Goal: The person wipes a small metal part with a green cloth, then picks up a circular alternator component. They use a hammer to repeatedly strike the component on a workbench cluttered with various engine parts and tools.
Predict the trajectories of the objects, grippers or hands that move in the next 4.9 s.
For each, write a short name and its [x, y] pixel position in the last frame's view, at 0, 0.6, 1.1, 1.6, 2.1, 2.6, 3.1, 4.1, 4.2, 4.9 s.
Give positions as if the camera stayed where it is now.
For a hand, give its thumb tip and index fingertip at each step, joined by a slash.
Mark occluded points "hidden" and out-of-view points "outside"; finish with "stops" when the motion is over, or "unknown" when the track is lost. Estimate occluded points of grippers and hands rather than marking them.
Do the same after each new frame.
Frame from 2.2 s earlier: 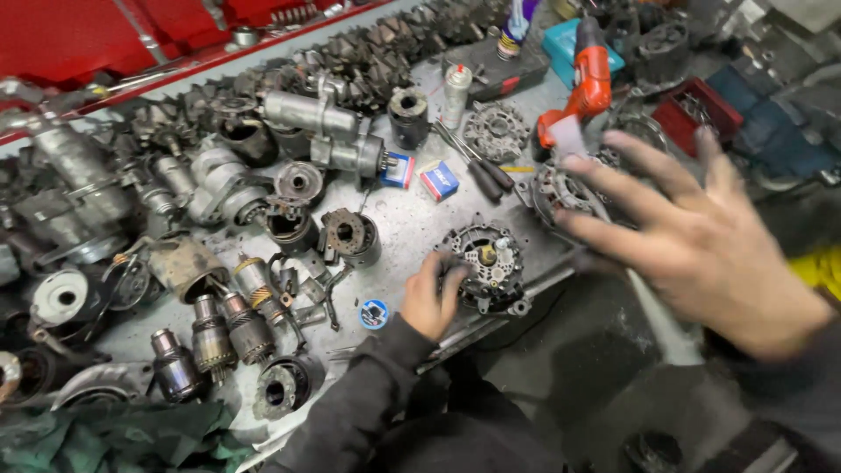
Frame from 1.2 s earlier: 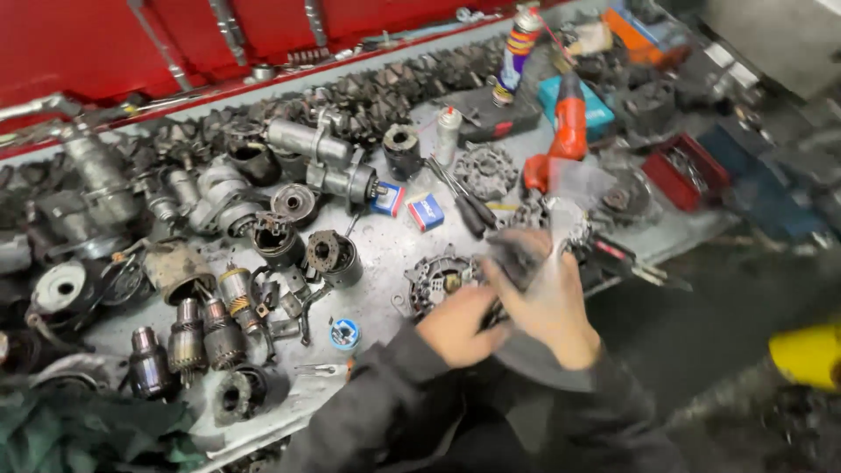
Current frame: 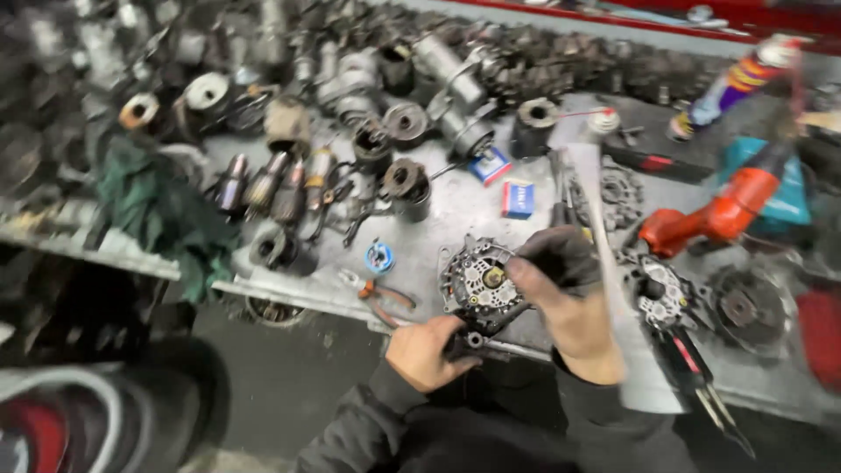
T-handle socket wrench: [585, 256] [735, 330] [738, 325] [706, 285] [667, 273] [652, 261] [523, 247] [527, 265] [527, 266] [523, 270]
left hand: [475, 365]/[459, 328] [489, 348]/[476, 338] [482, 331]/[479, 335] [430, 312]/[436, 295] [440, 290]/[432, 277] [446, 280]/[431, 282] [448, 274]/[439, 274] [450, 277]/[444, 267] [451, 275]/[443, 268] [446, 261]/[443, 263]
right hand: [519, 270]/[531, 255] [735, 306]/[736, 299] [729, 300]/[724, 296] [679, 262]/[684, 260] [671, 246]/[672, 247] [624, 236]/[625, 236] [510, 267]/[514, 235] [505, 288]/[510, 249] stops

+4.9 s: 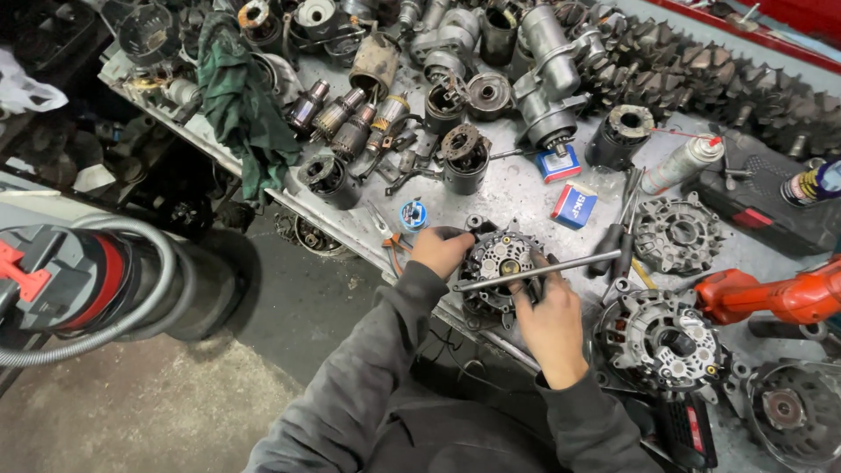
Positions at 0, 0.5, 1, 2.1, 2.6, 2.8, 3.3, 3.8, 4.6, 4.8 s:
T-handle socket wrench: [537, 272] [535, 275] [534, 275] [530, 276] [523, 275] [521, 275] [525, 277] [526, 280] [535, 286] [588, 326]
left hand: [470, 238]/[467, 240] [463, 231]/[455, 240] [469, 239]/[466, 238] [474, 232]/[461, 238] [478, 231]/[465, 233] [477, 229]/[463, 234] [468, 211]/[462, 237] [483, 231]/[465, 239] [427, 224]/[429, 222] [419, 222]/[419, 224]
right hand: [513, 281]/[534, 251] [511, 281]/[533, 250] [510, 284]/[533, 251] [514, 288]/[533, 253] [513, 292]/[534, 251] [514, 292]/[535, 251] [515, 291]/[538, 251] [512, 292]/[537, 252] [514, 286]/[545, 256] [554, 306]/[558, 285]

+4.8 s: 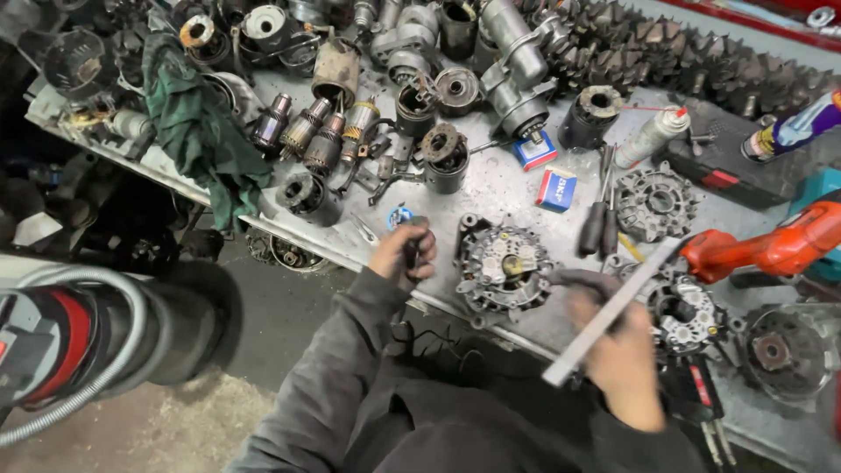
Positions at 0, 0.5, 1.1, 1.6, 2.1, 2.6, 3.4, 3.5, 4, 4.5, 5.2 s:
T-handle socket wrench: [608, 313] [617, 372] [554, 304] [519, 335] [565, 241] [542, 299] [562, 297] [537, 309] [564, 269] [530, 235] [547, 289]
left hand: [418, 231]/[417, 232] [424, 262]/[429, 270] [458, 279]/[451, 237] [455, 300]/[486, 232] [458, 304]/[482, 238] [455, 304]/[478, 237] [463, 315]/[469, 244] [466, 317]/[468, 245] [475, 317]/[451, 225] [460, 307]/[465, 223] [454, 306]/[476, 226]
right hand: [573, 297]/[571, 276] [703, 378]/[687, 304] [596, 274]/[577, 234] [560, 351]/[506, 394] [586, 258]/[630, 237] [505, 274]/[532, 299] [609, 257]/[606, 263] [572, 260]/[580, 250] [546, 248]/[562, 213] [527, 312]/[520, 284] [503, 260]/[526, 216]

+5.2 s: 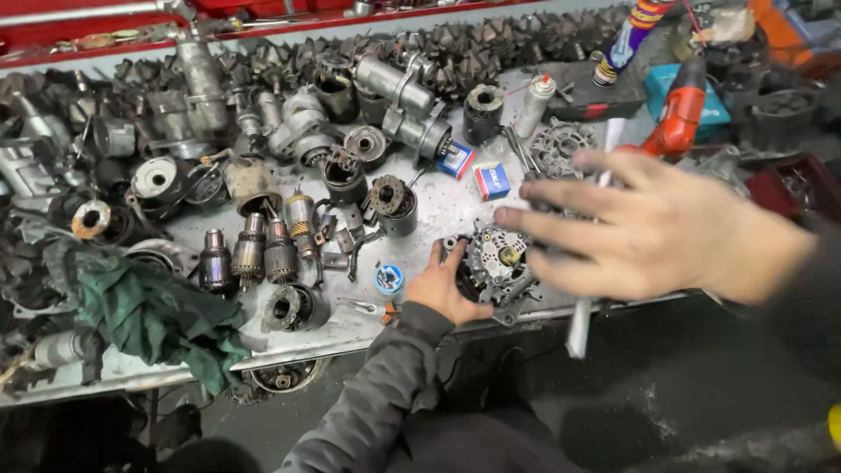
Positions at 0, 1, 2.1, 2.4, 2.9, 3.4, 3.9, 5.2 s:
T-handle socket wrench: [591, 236] [617, 267] [693, 247] [720, 301] [698, 329] [669, 325] [662, 333] [679, 214]
long thin bolt: hidden hidden hidden hidden [476, 354] hidden hidden [427, 256]
long thin bolt: hidden hidden hidden hidden [496, 328] [495, 345] hidden [445, 247]
left hand: [487, 312]/[461, 237] [538, 299]/[530, 280] [490, 309]/[481, 293] [489, 311]/[501, 293] [489, 300]/[501, 288] [489, 329]/[489, 298] [408, 242]/[413, 235] [523, 311]/[479, 240]
right hand: [541, 236]/[538, 192] [527, 254]/[557, 231] [612, 225]/[629, 216] [749, 255]/[745, 267] [721, 283]/[721, 299] [681, 280]/[684, 297] [671, 290]/[671, 298] [741, 173]/[665, 174]

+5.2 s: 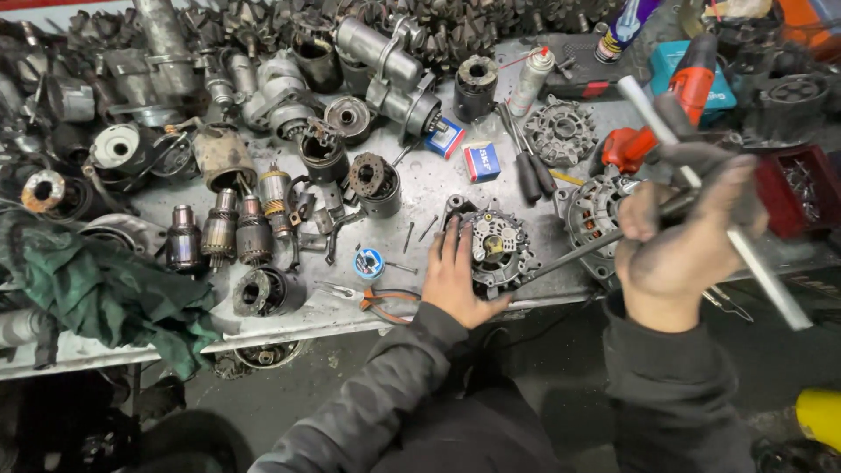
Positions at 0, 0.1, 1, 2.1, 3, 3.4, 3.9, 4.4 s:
T-handle socket wrench: [677, 210] [661, 219] [584, 257] [746, 348] [641, 366] [622, 375] [607, 375] [603, 372]
open alternator with brass centre: [489, 252] [490, 252] [480, 239] [493, 250] [505, 247] [503, 247] [502, 248] [496, 251]
left hand: [507, 300]/[465, 224] [503, 302]/[466, 223] [538, 291]/[535, 246] [470, 302]/[494, 275] [479, 298]/[494, 283] [468, 313]/[497, 283] [475, 305]/[496, 281] [475, 309]/[497, 281]
right hand: [752, 168]/[665, 164] [702, 190]/[633, 188] [502, 270]/[527, 230] [742, 314]/[737, 324] [617, 338]/[621, 334] [594, 341]/[597, 341] [580, 344]/[582, 343] [578, 343]/[582, 340]

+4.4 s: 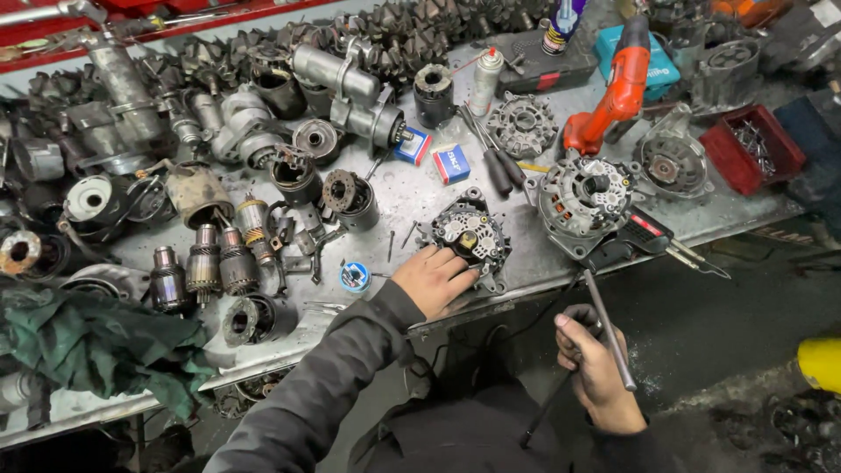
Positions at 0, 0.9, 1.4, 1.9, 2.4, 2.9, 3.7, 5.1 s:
T-handle socket wrench: [589, 344] [584, 340] [581, 332] [580, 321] [584, 324] [594, 328] [581, 329] [589, 334]
left hand: [459, 304]/[476, 273] [462, 292]/[463, 282] [467, 286]/[464, 282] [453, 312]/[463, 290] [459, 295]/[457, 290] [466, 291]/[458, 290] [464, 303]/[465, 286] [467, 288]/[487, 276]
right hand: [561, 320]/[565, 317] [555, 316]/[558, 314] [555, 310]/[557, 311] [553, 301]/[556, 301] [557, 303]/[558, 306] [568, 307]/[569, 309] [557, 308]/[559, 310] [563, 310]/[567, 311]

